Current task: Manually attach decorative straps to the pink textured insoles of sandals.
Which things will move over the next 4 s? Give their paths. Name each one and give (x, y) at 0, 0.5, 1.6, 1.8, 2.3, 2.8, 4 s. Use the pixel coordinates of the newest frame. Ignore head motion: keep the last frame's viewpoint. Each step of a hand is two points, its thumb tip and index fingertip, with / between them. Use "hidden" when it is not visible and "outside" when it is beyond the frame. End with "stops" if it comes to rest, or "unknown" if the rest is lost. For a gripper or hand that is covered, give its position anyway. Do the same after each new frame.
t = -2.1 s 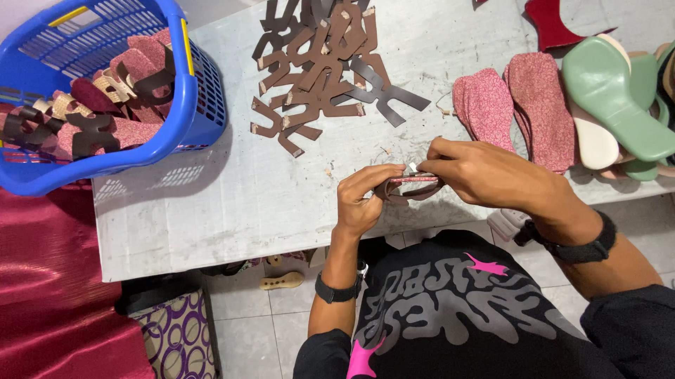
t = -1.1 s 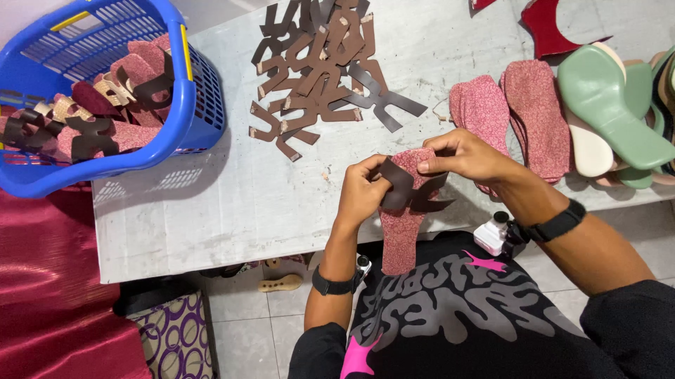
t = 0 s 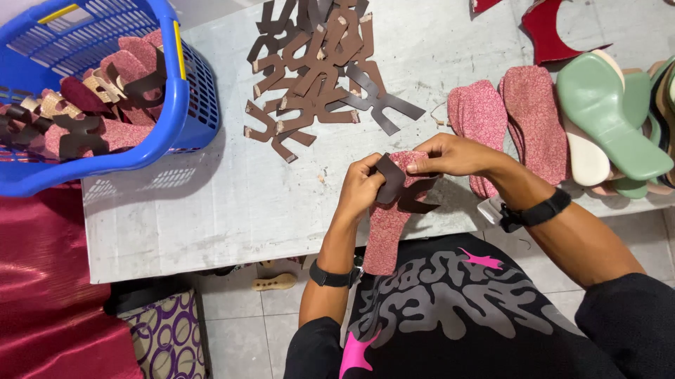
pink insole with dark brown strap: (392, 208) (392, 207) (402, 204) (398, 198) (384, 176) (399, 178) (432, 178)
left hand: (385, 175)/(392, 170) (387, 170)/(388, 164) (393, 163)/(403, 159) (381, 160)/(391, 149) (343, 148)/(349, 143) (357, 160)/(362, 156) (389, 184)/(389, 166)
right hand: (412, 167)/(412, 176) (409, 163)/(419, 170) (418, 151)/(415, 160) (423, 134)/(412, 153) (402, 170)/(406, 147) (405, 169)/(403, 147) (432, 157)/(428, 159)

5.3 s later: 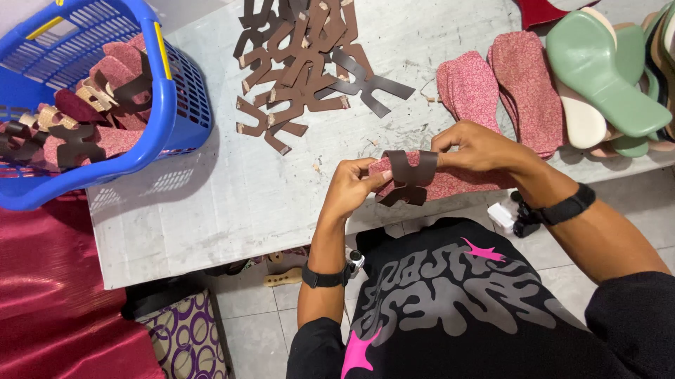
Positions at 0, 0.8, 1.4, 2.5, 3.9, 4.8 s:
pink insole with dark brown strap: (432, 178) (432, 176) (407, 185) (304, 183) (293, 179) (297, 177)
left hand: (391, 174)/(392, 171) (387, 172)/(389, 170) (365, 181)/(369, 175) (265, 159)/(272, 157) (236, 156)/(257, 151) (262, 168)/(262, 170)
right hand: (432, 166)/(437, 167) (432, 162)/(440, 159) (397, 175)/(400, 181) (299, 169)/(294, 170) (300, 156)/(296, 159) (303, 166)/(303, 166)

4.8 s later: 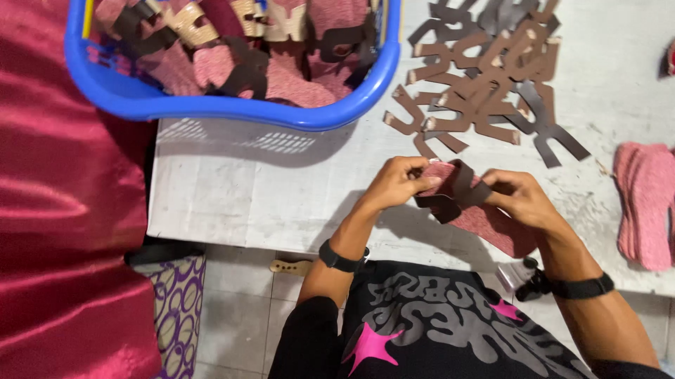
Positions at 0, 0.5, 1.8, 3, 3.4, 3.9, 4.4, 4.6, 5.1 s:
pink insole with dark brown strap: (475, 208) (452, 188) (472, 167) (570, 229) (527, 235) (437, 207) (403, 191) (396, 183) (360, 137)
left hand: (436, 182)/(430, 182) (416, 158)/(400, 168) (450, 167)/(447, 152) (556, 221)/(559, 220) (511, 226)/(510, 223) (425, 196)/(426, 184) (398, 177)/(398, 171) (389, 167)/(389, 161) (341, 129)/(339, 124)
right hand: (481, 197)/(478, 197) (462, 174)/(465, 175) (484, 153)/(482, 150) (586, 219)/(572, 215) (615, 202)/(596, 180) (474, 174)/(465, 169) (441, 157)/(433, 156) (435, 150)/(426, 138) (390, 79)/(376, 69)

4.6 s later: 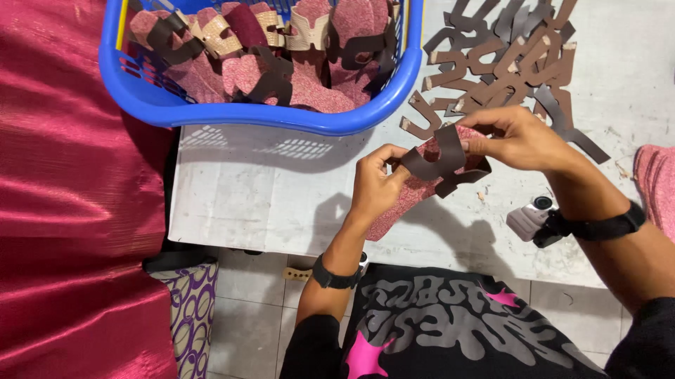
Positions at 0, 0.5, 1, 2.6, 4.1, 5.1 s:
pink insole with dark brown strap: (422, 179) (390, 132) (364, 117) (365, 133) (348, 22) (332, 39)
left hand: (414, 163)/(414, 158) (371, 124)/(369, 119) (349, 104)/(347, 100) (354, 114)/(358, 110) (281, 125)/(288, 116) (291, 101)/(292, 89)
right hand: (463, 145)/(452, 134) (425, 73)/(408, 63) (392, 55)/(378, 46) (400, 93)/(372, 77) outside outside

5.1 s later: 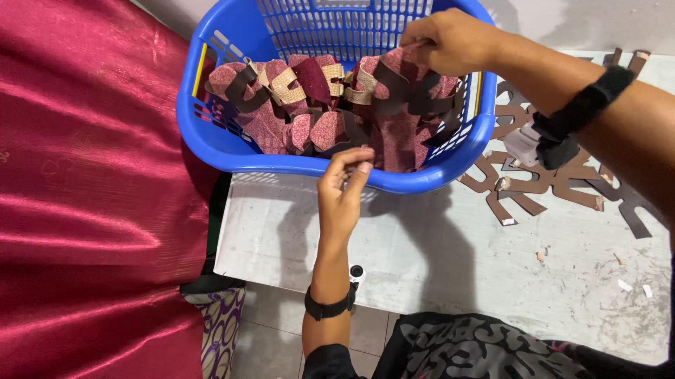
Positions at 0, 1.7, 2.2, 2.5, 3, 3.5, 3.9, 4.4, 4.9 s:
pink insole with dark brown strap: (403, 105) (220, 84) (197, 76) (209, 89) (216, 98) (224, 99) (227, 99) (229, 101) (233, 101)
left hand: (367, 165)/(368, 154) (148, 74)/(143, 58) (150, 60)/(147, 49) (172, 77)/(170, 64) (181, 90)/(179, 78) (202, 100)/(202, 94) (210, 106)/(209, 99) (213, 110)/(209, 96) (215, 111)/(204, 97)

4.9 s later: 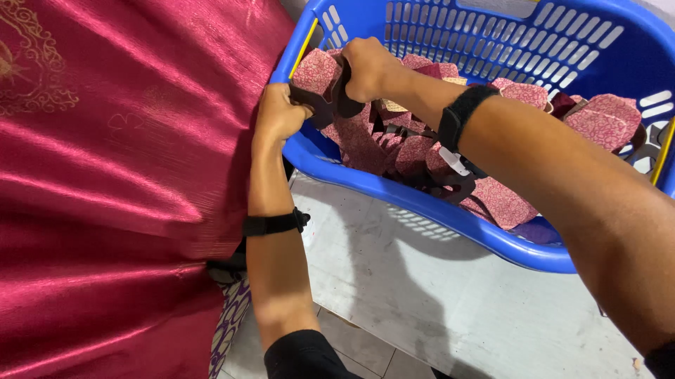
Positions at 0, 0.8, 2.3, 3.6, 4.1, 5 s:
pink insole with dark brown strap: (340, 111) (339, 112) (388, 150) stops
left hand: (311, 111)/(304, 92) (301, 103)/(289, 85) (507, 344)/(507, 334) outside outside (590, 367)/(593, 367)
right hand: (358, 84)/(355, 71) (357, 73)/(363, 56) unknown

